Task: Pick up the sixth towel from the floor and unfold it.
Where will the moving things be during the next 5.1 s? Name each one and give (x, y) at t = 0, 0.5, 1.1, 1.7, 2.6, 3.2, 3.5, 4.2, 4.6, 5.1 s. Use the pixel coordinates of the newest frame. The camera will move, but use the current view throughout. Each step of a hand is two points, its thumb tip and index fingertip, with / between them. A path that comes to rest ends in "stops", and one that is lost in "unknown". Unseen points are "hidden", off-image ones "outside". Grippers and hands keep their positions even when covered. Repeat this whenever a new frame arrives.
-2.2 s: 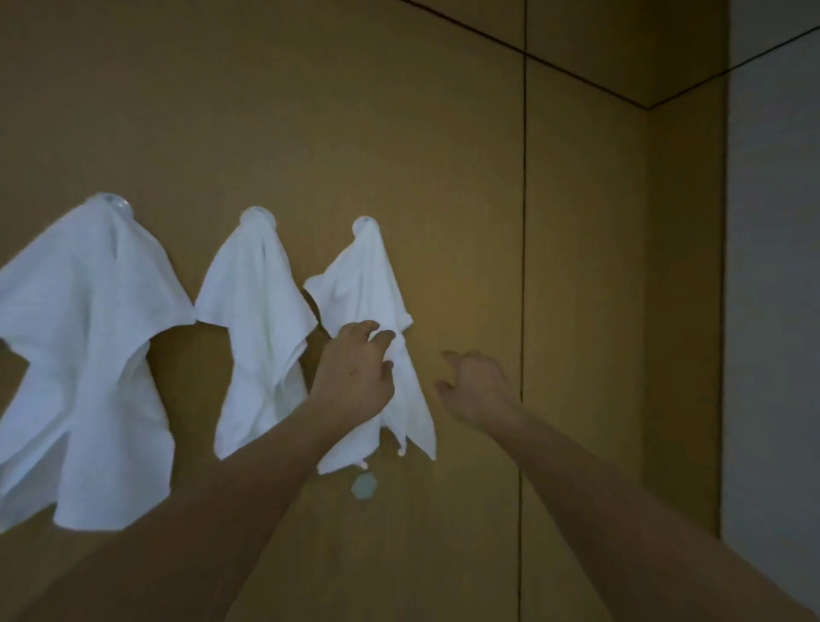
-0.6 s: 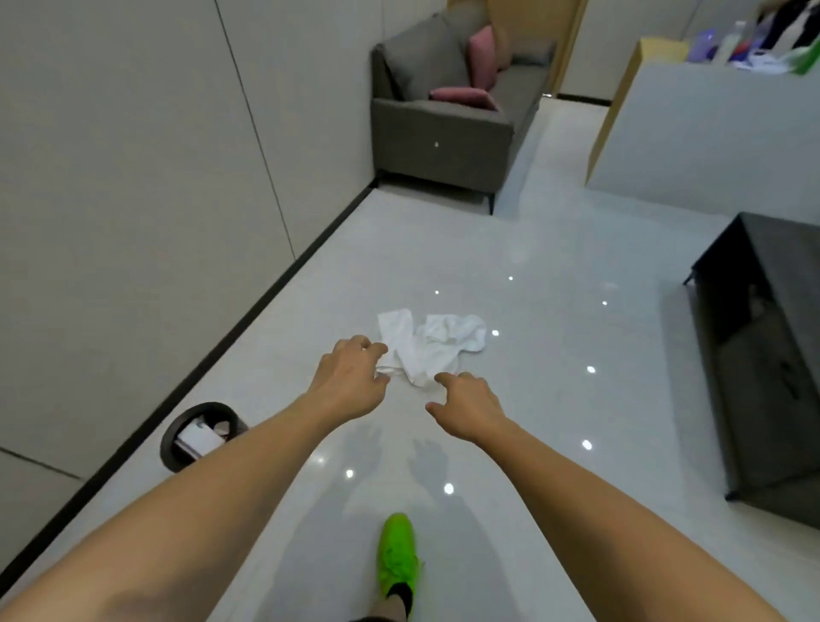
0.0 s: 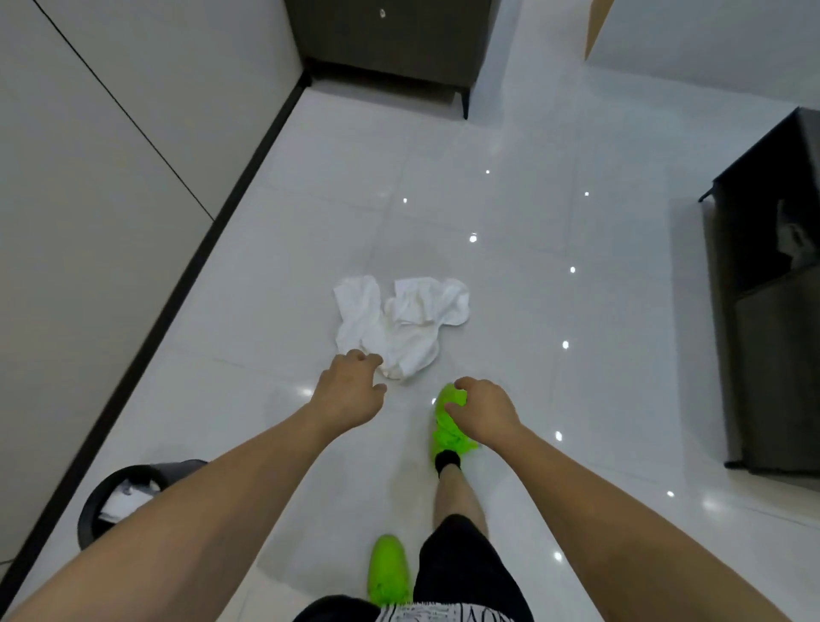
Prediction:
white towel: (413, 304) (413, 304) (413, 308) (454, 211) outside outside outside hidden outside outside
left hand: (382, 383)/(377, 359) (409, 281)/(403, 276) (392, 315)/(389, 313) (454, 178)/(464, 172) outside outside unknown
right hand: (447, 405)/(457, 384) (445, 297)/(447, 300) (425, 314)/(426, 317) (484, 187)/(482, 173) outside outside unknown

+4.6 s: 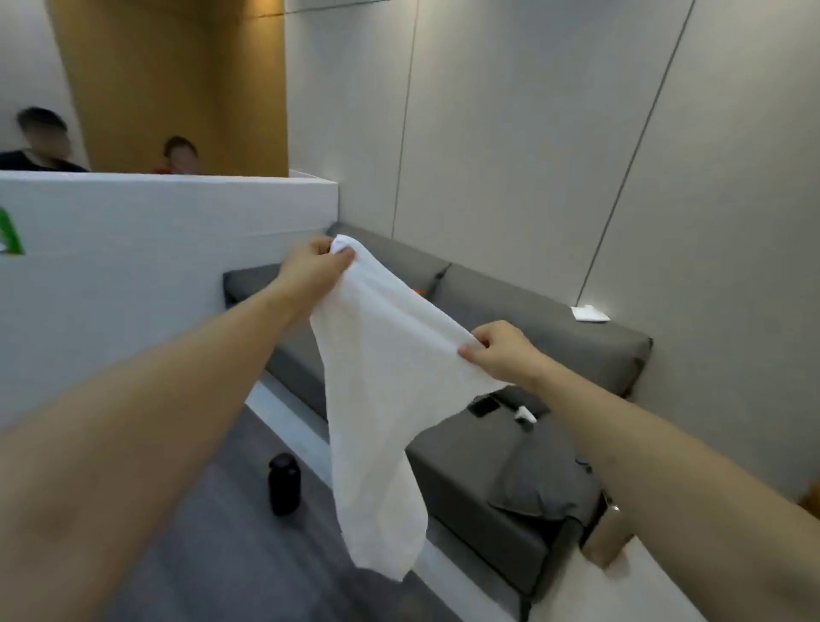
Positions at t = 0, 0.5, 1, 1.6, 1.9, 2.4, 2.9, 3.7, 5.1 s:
white towel: (382, 385) (245, 292) (266, 530) outside outside (205, 537) (194, 384) outside (206, 383)
left hand: (349, 247)/(353, 254) (73, 196)/(78, 197) outside/(141, 611) outside outside (9, 563)/(17, 557) outside outside outside
right hand: (463, 349)/(481, 362) (296, 253)/(323, 264) (341, 480)/(353, 483) outside/(422, 613) (359, 576)/(371, 577) (246, 411)/(253, 416) (276, 295)/(276, 302) (425, 605)/(434, 605) (286, 301)/(283, 305)

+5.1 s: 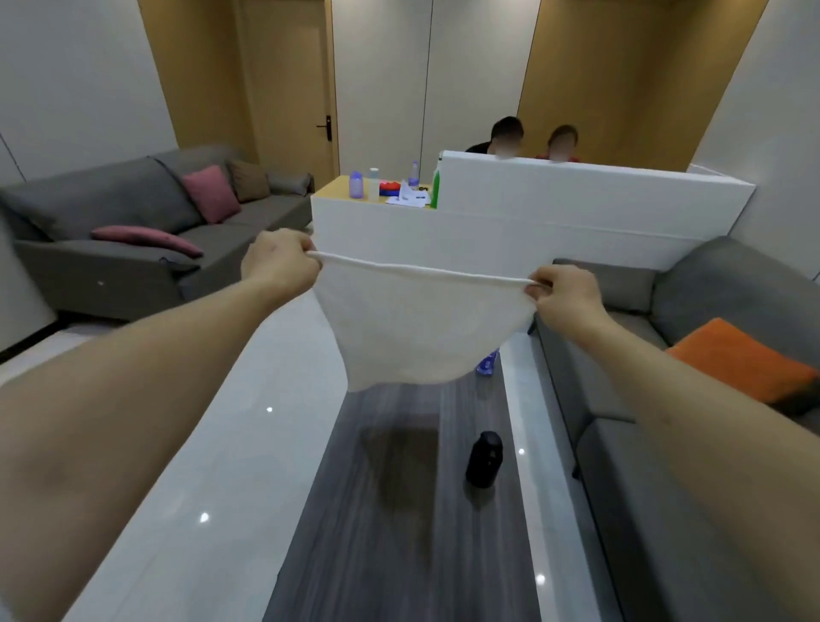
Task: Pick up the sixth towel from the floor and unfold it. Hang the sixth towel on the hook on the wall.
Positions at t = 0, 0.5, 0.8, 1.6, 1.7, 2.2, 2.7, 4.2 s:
white towel: (416, 321) (390, 560) outside (379, 575) (380, 578) (383, 587) outside hidden
left hand: (313, 255)/(318, 261) (267, 597)/(274, 588) outside (304, 528)/(302, 525) (307, 560)/(307, 558) outside outside unknown
right hand: (532, 285)/(528, 289) (512, 578)/(512, 589) outside (452, 500)/(456, 496) (445, 536)/(450, 533) outside outside unknown

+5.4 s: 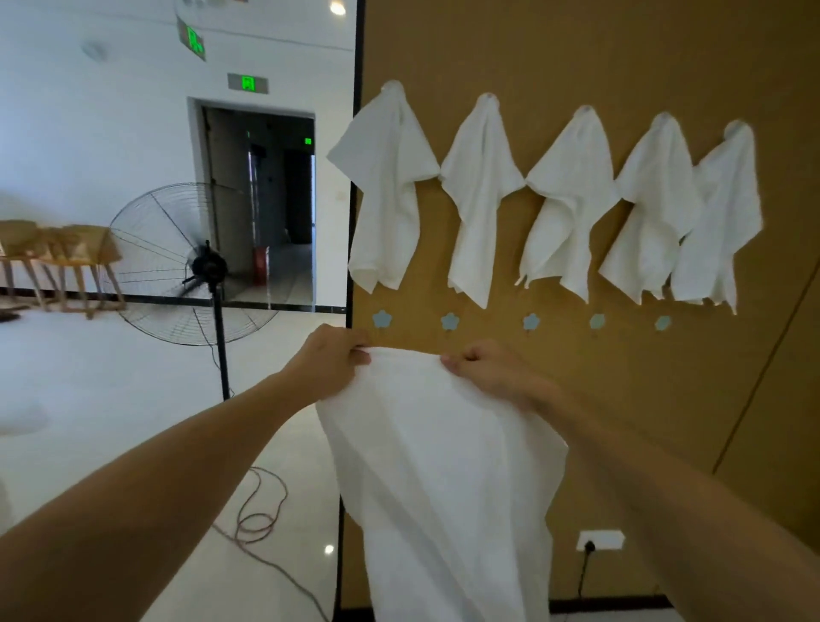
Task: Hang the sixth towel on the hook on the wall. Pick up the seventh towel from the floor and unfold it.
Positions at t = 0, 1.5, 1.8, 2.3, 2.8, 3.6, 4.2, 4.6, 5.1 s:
white towel: (446, 481) (375, 383) (371, 390) (364, 382) (362, 369) hidden hidden hidden hidden
left hand: (359, 350)/(367, 353) (367, 361)/(372, 357) (371, 374)/(369, 369) (350, 377)/(352, 372) (404, 384)/(411, 378) unknown
right hand: (440, 355)/(475, 369) (381, 352)/(385, 343) (382, 359)/(385, 360) (394, 390)/(391, 393) (442, 413)/(455, 403) unknown

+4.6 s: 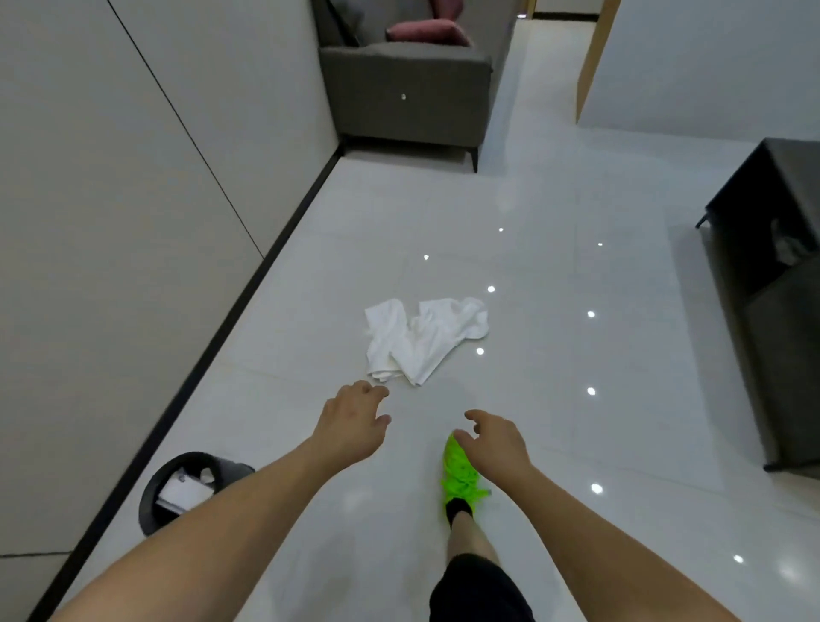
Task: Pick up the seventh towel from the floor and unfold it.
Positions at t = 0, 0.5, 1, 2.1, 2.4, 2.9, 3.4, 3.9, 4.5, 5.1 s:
white towel: (438, 333) (438, 333) (438, 333) (429, 339) (428, 332) (511, 297) outside outside outside outside
left hand: (387, 412)/(382, 389) (393, 318)/(389, 313) (389, 362)/(388, 361) (384, 366)/(385, 366) (390, 358)/(390, 358) (525, 245)/(530, 240) outside outside unknown
right hand: (454, 432)/(465, 415) (432, 341)/(436, 347) (418, 368)/(420, 372) (407, 371)/(411, 375) (415, 367)/(411, 370) (551, 249)/(548, 255) outside outside unknown

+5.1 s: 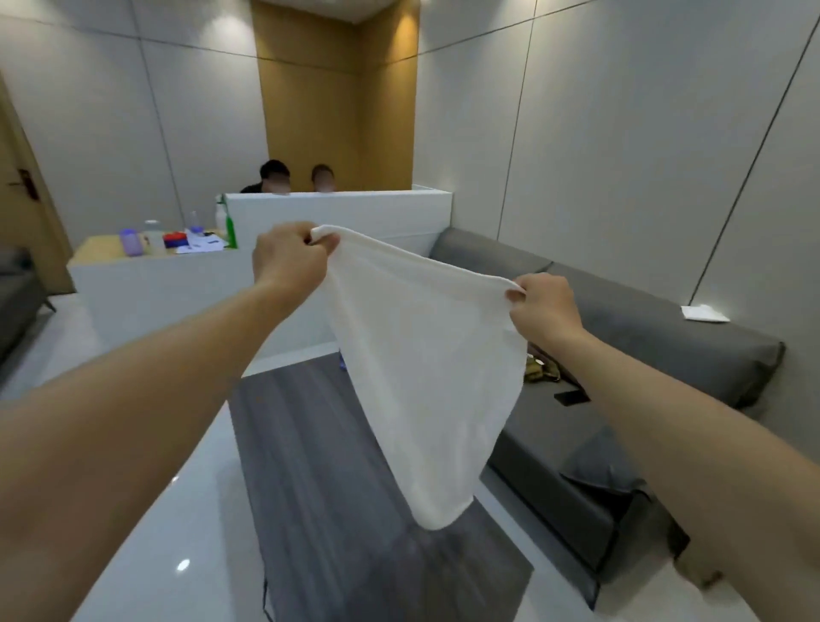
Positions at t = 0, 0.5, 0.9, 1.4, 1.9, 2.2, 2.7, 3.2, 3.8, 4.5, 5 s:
white towel: (429, 365) (334, 327) (313, 267) (377, 384) (443, 543) (454, 594) (415, 578) (413, 594) (421, 598) (409, 504) (408, 422)
left hand: (333, 230)/(332, 245) (245, 211)/(241, 217) (227, 187)/(228, 199) (294, 396)/(302, 410) outside (360, 612)/outside (343, 590)/(343, 602) (354, 600)/(346, 607) outside (336, 508)/(326, 513) (309, 427)/(300, 428)
right hand: (518, 297)/(519, 312) (398, 226)/(400, 236) (373, 197)/(371, 206) (448, 357)/(430, 357) (511, 526)/(500, 532) (493, 517)/(493, 524) (454, 526)/(452, 532) (436, 537)/(441, 538) (449, 542)/(458, 547) (462, 449)/(466, 451) (466, 373)/(468, 375)

